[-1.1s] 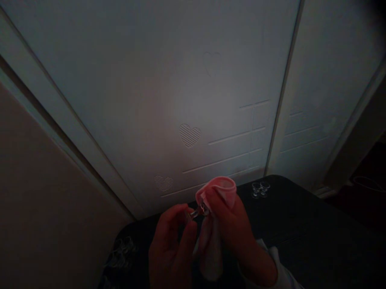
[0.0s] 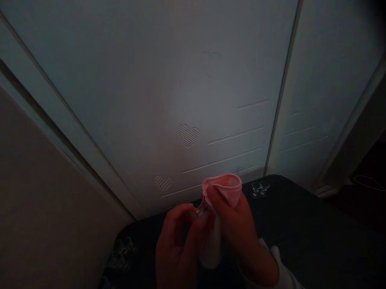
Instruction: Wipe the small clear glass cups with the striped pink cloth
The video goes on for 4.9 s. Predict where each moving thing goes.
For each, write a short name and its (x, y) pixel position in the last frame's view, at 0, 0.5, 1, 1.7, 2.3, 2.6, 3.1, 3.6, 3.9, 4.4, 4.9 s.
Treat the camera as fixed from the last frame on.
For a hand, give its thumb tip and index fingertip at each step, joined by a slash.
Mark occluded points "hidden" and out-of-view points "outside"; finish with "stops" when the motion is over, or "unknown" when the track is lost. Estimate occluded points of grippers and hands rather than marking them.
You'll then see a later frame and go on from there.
striped pink cloth: (215, 212) (215, 212) (217, 215) (216, 212) (216, 214) (215, 214) (214, 212) (206, 205) (209, 212) (214, 231) (212, 235)
small clear glass cup: (201, 211) (201, 213) (201, 214) (200, 212) (202, 211) (202, 211) (201, 206) (199, 204) (205, 215) (204, 226) (205, 223)
left hand: (198, 218)/(191, 209) (199, 218)/(192, 210) (198, 218)/(191, 210) (197, 215)/(192, 208) (199, 217)/(196, 211) (200, 217)/(199, 211) (197, 209)/(198, 205) (196, 200)/(200, 200) (201, 210)/(204, 211) (201, 221)/(204, 223) (203, 220)/(206, 224)
right hand: (207, 188)/(209, 187) (206, 188)/(209, 189) (204, 190)/(205, 195) (203, 189)/(206, 192) (203, 191)/(205, 194) (202, 191)/(204, 195) (202, 190)/(204, 195) (202, 193)/(202, 195) (207, 201)/(207, 203) (222, 214)/(209, 215) (208, 215)/(208, 219)

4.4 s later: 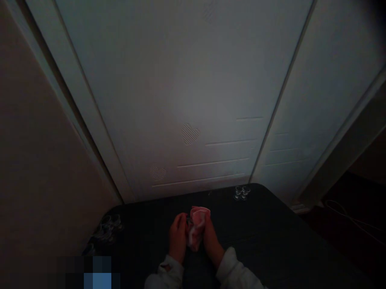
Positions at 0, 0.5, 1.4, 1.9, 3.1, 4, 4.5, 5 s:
right hand: (206, 210)/(194, 211) (194, 210)/(193, 215) (196, 208)/(194, 214) (196, 208)/(195, 215) (194, 210)/(193, 215) (194, 211)/(193, 215) (194, 211)/(193, 214) (191, 214)/(193, 215)

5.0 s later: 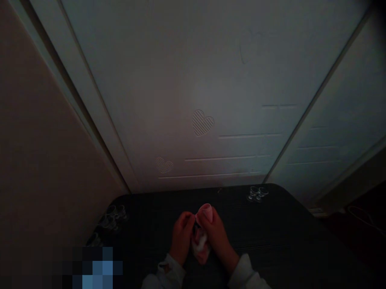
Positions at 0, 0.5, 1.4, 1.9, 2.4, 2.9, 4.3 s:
left hand: (195, 215)/(195, 219) (195, 216)/(195, 218) (195, 214)/(196, 218) (195, 215)/(195, 218) (195, 215)/(196, 220) (195, 215)/(196, 221) (188, 210)/(192, 216)
right hand: (200, 214)/(201, 215) (198, 215)/(201, 215) (205, 209)/(201, 216) (198, 215)/(200, 214) (199, 214)/(199, 215) (201, 212)/(199, 216) (208, 207)/(205, 211)

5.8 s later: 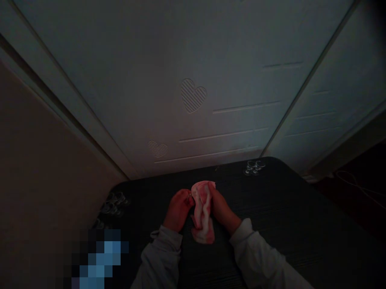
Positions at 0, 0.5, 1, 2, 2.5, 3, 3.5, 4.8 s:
small clear glass cup: (191, 195) (192, 191) (196, 191) (194, 191) (191, 189) (196, 187) (197, 188) (199, 187)
left hand: (187, 192)/(190, 193) (189, 192)/(188, 191) (195, 196)/(194, 191) (191, 194)/(192, 189) (196, 198)/(192, 187) (195, 197)/(193, 186) (196, 199)/(194, 186) (193, 195)/(192, 186)
right hand: (208, 183)/(199, 189) (206, 184)/(200, 186) (201, 189)/(201, 186) (209, 183)/(205, 183) (208, 182)/(198, 184) (203, 188)/(200, 186) (205, 187)/(202, 186) (199, 191)/(202, 187)

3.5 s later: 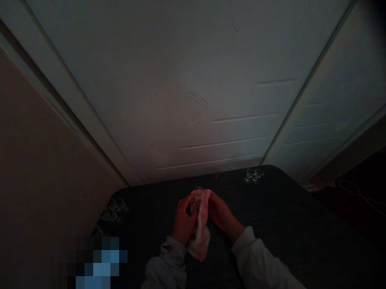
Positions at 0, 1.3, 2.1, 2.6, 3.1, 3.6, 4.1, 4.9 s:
striped pink cloth: (200, 223) (202, 224) (201, 231) (201, 217) (201, 219) (189, 250) (191, 245) (186, 192)
small clear glass cup: (198, 195) (200, 195) (192, 199) (210, 185) (212, 200) (203, 240) (200, 228) (188, 184)
left hand: (197, 207)/(195, 194) (193, 202)/(193, 193) (194, 203)/(192, 196) (201, 209)/(191, 190) (196, 217)/(199, 216) (185, 244)/(186, 237) (196, 238)/(195, 229) (190, 190)/(185, 180)
right hand: (206, 194)/(203, 194) (200, 199)/(203, 195) (195, 209)/(194, 199) (207, 192)/(205, 189) (206, 203)/(204, 199) (198, 254)/(197, 240) (197, 238)/(195, 235) (187, 188)/(184, 187)

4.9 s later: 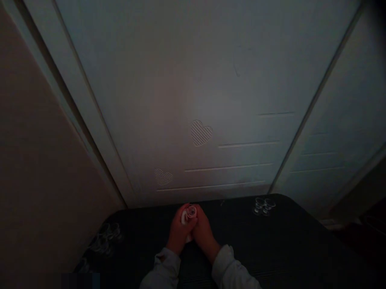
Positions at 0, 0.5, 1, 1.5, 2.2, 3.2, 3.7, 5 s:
striped pink cloth: (189, 220) (186, 223) (185, 236) (185, 236) (189, 243) (190, 241) (189, 237) (199, 245)
small clear glass cup: (192, 211) (192, 209) (186, 215) (186, 212) (184, 214) (186, 212) (185, 210) (190, 213)
left hand: (194, 219)/(189, 206) (189, 213)/(189, 212) (186, 212)/(187, 212) (183, 211)/(185, 207) (180, 210)/(182, 206) (182, 210)/(182, 205) (181, 211)/(180, 206) (186, 214)/(185, 207)
right hand: (190, 215)/(187, 213) (190, 218)/(188, 216) (187, 223)/(182, 219) (187, 215)/(184, 216) (195, 207)/(191, 207) (191, 210)/(189, 211) (193, 209)/(189, 209) (197, 206)/(193, 208)

